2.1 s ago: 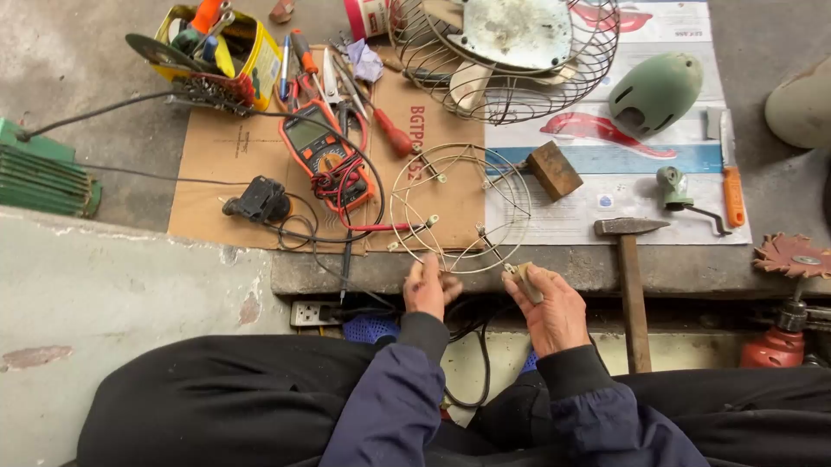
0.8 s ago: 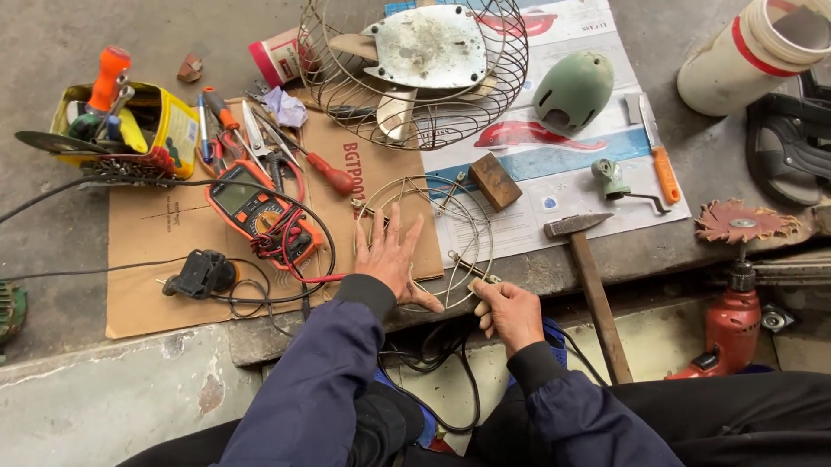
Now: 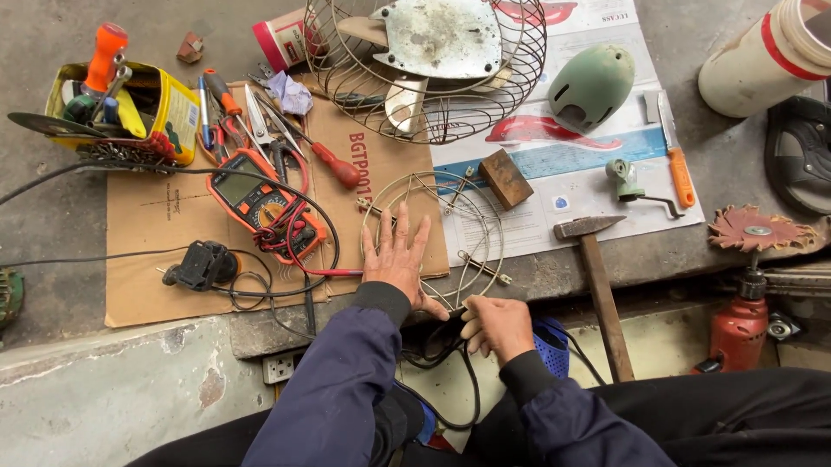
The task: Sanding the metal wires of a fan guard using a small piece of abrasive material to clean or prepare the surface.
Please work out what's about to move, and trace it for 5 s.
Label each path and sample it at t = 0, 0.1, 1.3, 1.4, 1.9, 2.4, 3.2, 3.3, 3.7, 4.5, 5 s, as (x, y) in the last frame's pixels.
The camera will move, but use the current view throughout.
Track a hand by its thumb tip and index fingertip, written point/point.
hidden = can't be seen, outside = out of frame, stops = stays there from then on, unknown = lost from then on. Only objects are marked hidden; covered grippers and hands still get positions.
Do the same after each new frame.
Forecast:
small piece of sandpaper: (469, 315) (490, 288) (478, 308) (491, 295) (485, 302) (491, 295) (498, 287) (490, 302) (480, 306) (470, 305) (487, 278)
right hand: (472, 305)/(470, 317) (492, 288)/(487, 299) (481, 301)/(477, 321) (496, 285)/(488, 305) (490, 298)/(484, 317) (498, 289)/(489, 307) (500, 280)/(499, 296) (489, 296)/(488, 310) (481, 302)/(479, 320) (458, 307)/(470, 322) (467, 282)/(478, 300)

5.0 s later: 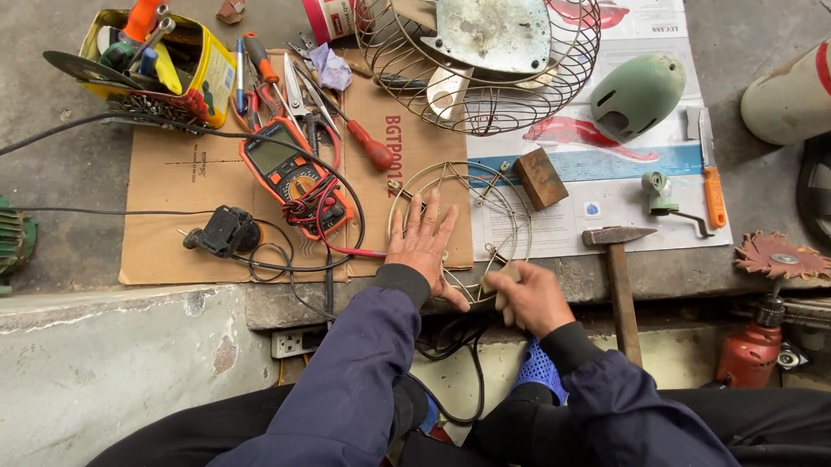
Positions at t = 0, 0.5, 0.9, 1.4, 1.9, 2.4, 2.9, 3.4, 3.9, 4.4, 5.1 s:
small piece of sandpaper: (506, 272) (503, 271) (493, 285) (504, 262) (494, 279) (506, 260) (514, 247) (508, 243) (507, 248) (504, 233) (582, 241)
left hand: (464, 308)/(454, 206) (463, 309)/(454, 208) (462, 308)/(452, 207) (463, 311)/(452, 208) (463, 309)/(452, 209) (463, 308)/(452, 207) (461, 308)/(451, 206) (463, 309)/(451, 207) (463, 309)/(452, 209) (462, 311)/(454, 210) (471, 261)/(434, 210)
right hand: (486, 275)/(495, 294) (487, 270)/(495, 286) (476, 296)/(489, 306) (481, 268)/(494, 276) (475, 291)/(485, 292) (485, 266)/(496, 274) (492, 248)/(500, 261) (489, 248)/(498, 256) (501, 252)/(502, 248) (491, 243)/(497, 254) (555, 245)/(554, 245)

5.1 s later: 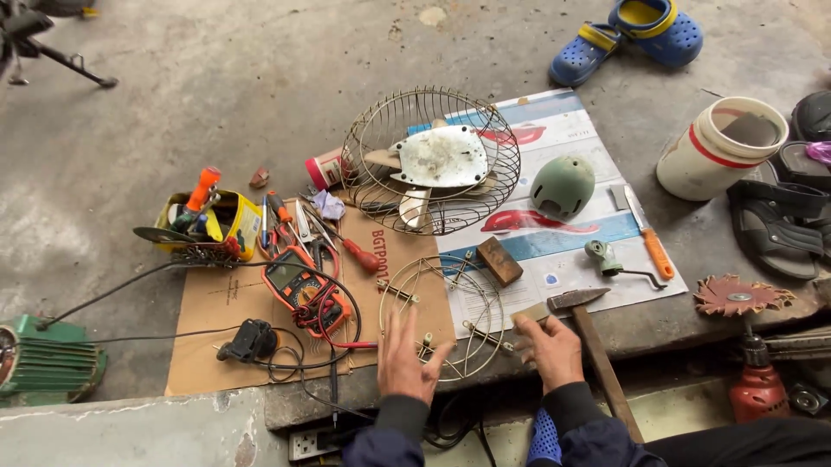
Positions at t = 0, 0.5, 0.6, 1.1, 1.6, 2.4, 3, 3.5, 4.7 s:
small round wire fan guard: (441, 318) (423, 322) (423, 319) (416, 318) (422, 305) (450, 340) (441, 332) (435, 336) (395, 334)
small piece of sandpaper: (531, 314) (524, 286) (524, 286) (524, 286) (524, 286) (524, 286) (524, 286) (524, 286) (521, 274)
left hand: (449, 346)/(410, 305) (373, 392)/(364, 389) (373, 388)/(365, 385) (378, 375)/(378, 376) (376, 361)/(365, 348) (487, 383)/(492, 363) (390, 364)/(381, 353) (386, 373)/(381, 366) (364, 397)/(370, 393)
right hand: (518, 321)/(520, 322) (564, 304)/(528, 297) (565, 301)/(531, 294) (590, 235)/(587, 242) (682, 280)/(682, 241) (526, 238)/(522, 214) (560, 244)/(562, 212) (549, 254)/(552, 222) (523, 283)/(529, 281)

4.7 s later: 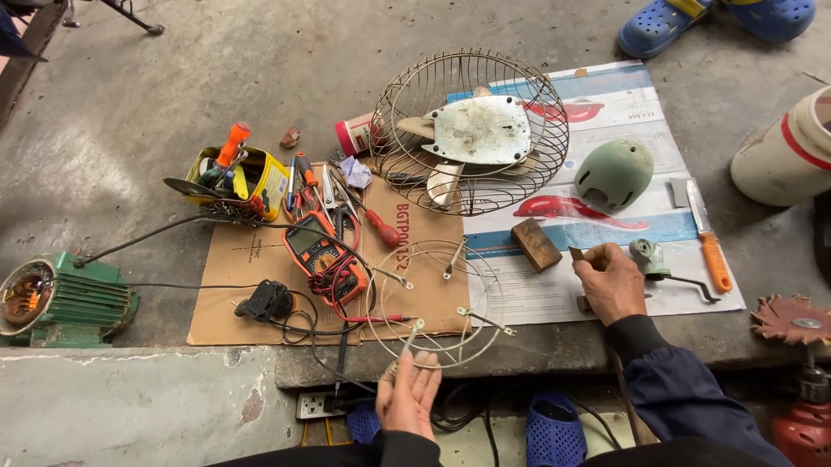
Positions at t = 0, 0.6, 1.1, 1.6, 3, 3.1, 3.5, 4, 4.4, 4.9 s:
small round wire fan guard: (435, 305) (427, 309) (428, 262) (425, 265) (411, 278) stops
small piece of sandpaper: (578, 256) (546, 312) (488, 290) (474, 303) (473, 310) (472, 306) (466, 315) (466, 318) (459, 307) (459, 305)
left hand: (401, 361)/(408, 358) (358, 283)/(366, 290) (406, 227)/(387, 222) (385, 213)/(381, 205) (362, 238)/(354, 222) (365, 236)/(357, 219) (364, 227)/(359, 213) (374, 234)/(361, 213) stops
right hand: (579, 266)/(586, 264) (552, 322)/(553, 303) (487, 288)/(489, 293) (472, 302)/(476, 306) (473, 308)/(471, 312) (471, 306)/(471, 305) (457, 312)/(460, 321) (455, 320)/(455, 325) (445, 312)/(450, 315) (444, 307)/(448, 314)

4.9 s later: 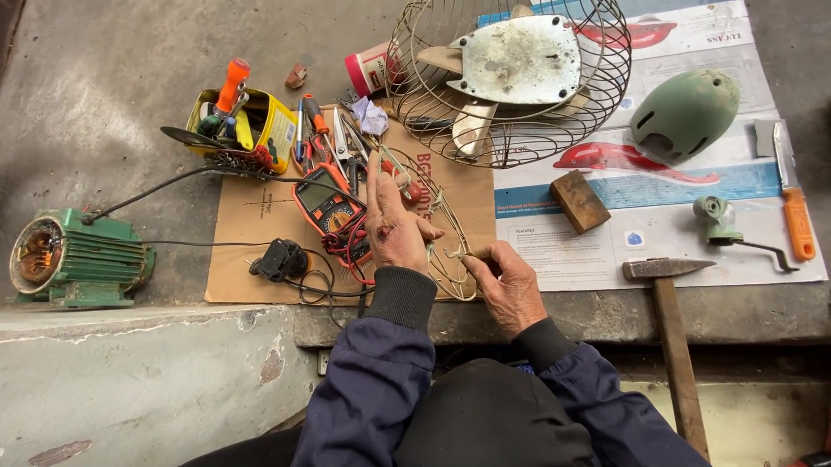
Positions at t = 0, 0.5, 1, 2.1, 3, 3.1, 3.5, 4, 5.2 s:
small round wire fan guard: (425, 224) (424, 245) (446, 253) (465, 256) (476, 246) (476, 247) (474, 245) (473, 249) (462, 248)
small piece of sandpaper: (482, 257) (486, 286) (497, 268) (508, 282) (510, 278) (511, 281) (513, 289) (500, 281) (494, 272)
left hand: (383, 176)/(372, 154) (370, 246)/(355, 210) (410, 303)/(398, 259) (486, 291)/(453, 242) (499, 291)/(469, 234) (498, 288)/(469, 233) (495, 284)/(469, 231) (486, 274)/(466, 231) (475, 276)/(439, 217)
right hand: (465, 259)/(470, 266) (481, 270)/(482, 282) (504, 274)/(497, 262) (523, 299)/(522, 280) (522, 295)/(516, 276) (518, 297)/(513, 277) (509, 296)/(513, 278) (506, 291)/(503, 269) (504, 288)/(497, 270)

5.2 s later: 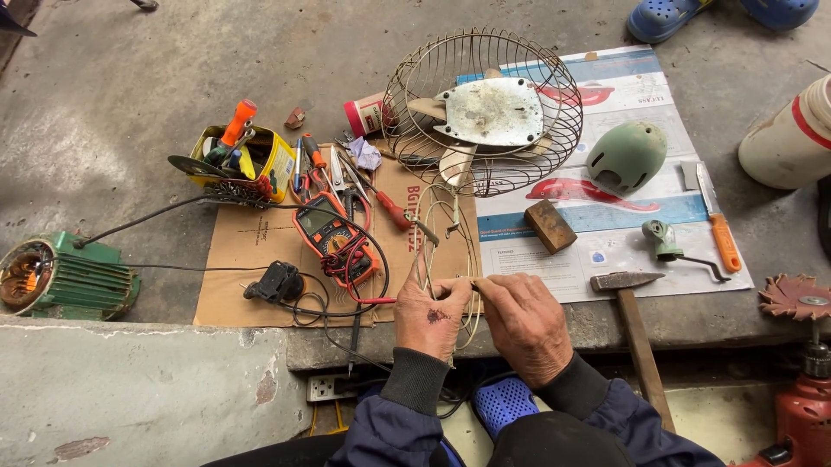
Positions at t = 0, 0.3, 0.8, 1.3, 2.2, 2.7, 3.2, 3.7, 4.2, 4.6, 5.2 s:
small round wire fan guard: (447, 263) (448, 264) (466, 261) (471, 251) (473, 251) (479, 246) (484, 245) (472, 251) (441, 271) stops
small piece of sandpaper: (476, 282) (475, 281) (493, 291) (487, 287) (485, 288) (480, 283) (481, 280) (486, 283) (476, 285) stops
left hand: (460, 287)/(425, 237) (464, 286)/(431, 238) (461, 250)/(446, 252) (471, 232)/(458, 233) (475, 226)/(462, 230) (484, 225)/(471, 230) (485, 227)/(472, 233) (472, 225)/(457, 231) (436, 244)/(427, 250) (432, 253)/(427, 261) (427, 256)/(421, 260)
right hand: (486, 297)/(479, 279) (480, 293)/(480, 275) (489, 301)/(487, 292) (482, 284)/(482, 284) (481, 279)/(479, 284) (485, 282)/(483, 288) (479, 277)/(480, 283) (478, 277)/(479, 282) (467, 283)/(469, 290) (466, 289)/(466, 293) (462, 292)/(465, 294)

